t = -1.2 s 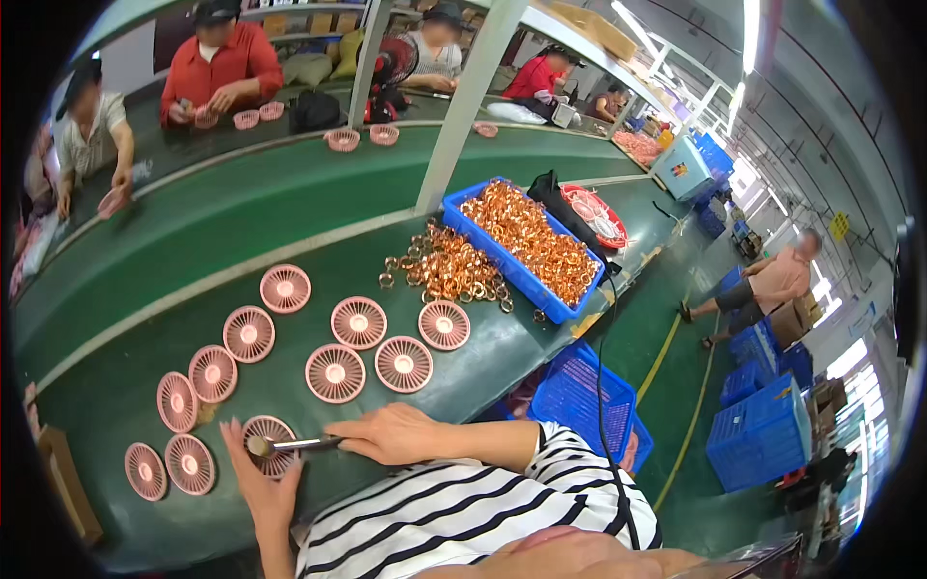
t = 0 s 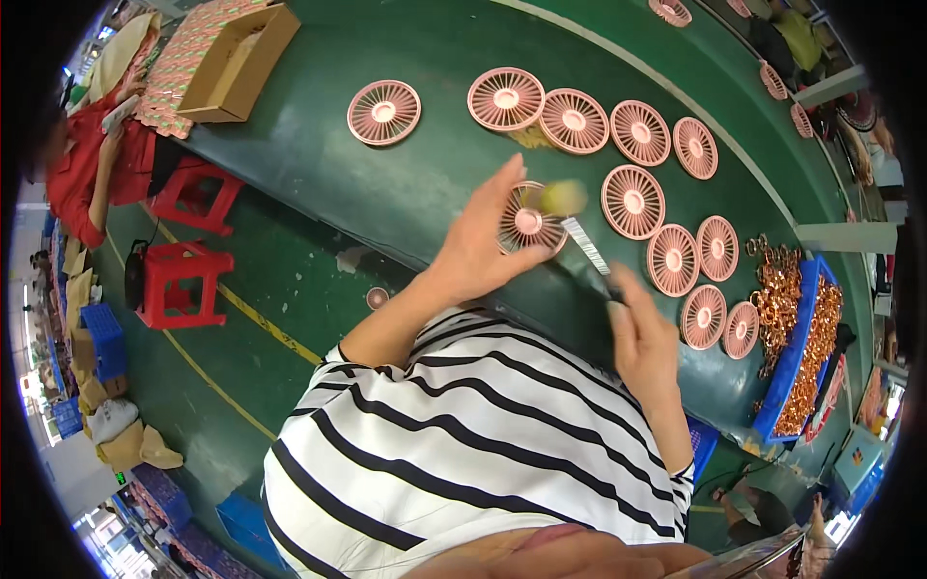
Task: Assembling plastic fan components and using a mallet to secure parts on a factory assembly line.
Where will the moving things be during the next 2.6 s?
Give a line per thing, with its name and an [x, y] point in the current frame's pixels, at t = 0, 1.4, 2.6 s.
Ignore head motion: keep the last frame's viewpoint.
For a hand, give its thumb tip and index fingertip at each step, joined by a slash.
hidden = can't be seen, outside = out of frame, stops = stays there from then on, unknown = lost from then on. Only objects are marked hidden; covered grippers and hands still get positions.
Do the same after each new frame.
small mallet with metal shaft: [584, 243] [698, 235] [727, 173]
pink round fan grille: [530, 221] [583, 198] [583, 198]
pink round fan grille: [384, 111] [501, 199] [494, 215]
left hand: [539, 248]/[509, 153] [505, 221]/[500, 152] [673, 176]/[695, 101]
right hand: [609, 309]/[611, 272] [676, 310]/[684, 277] [742, 231]/[746, 206]

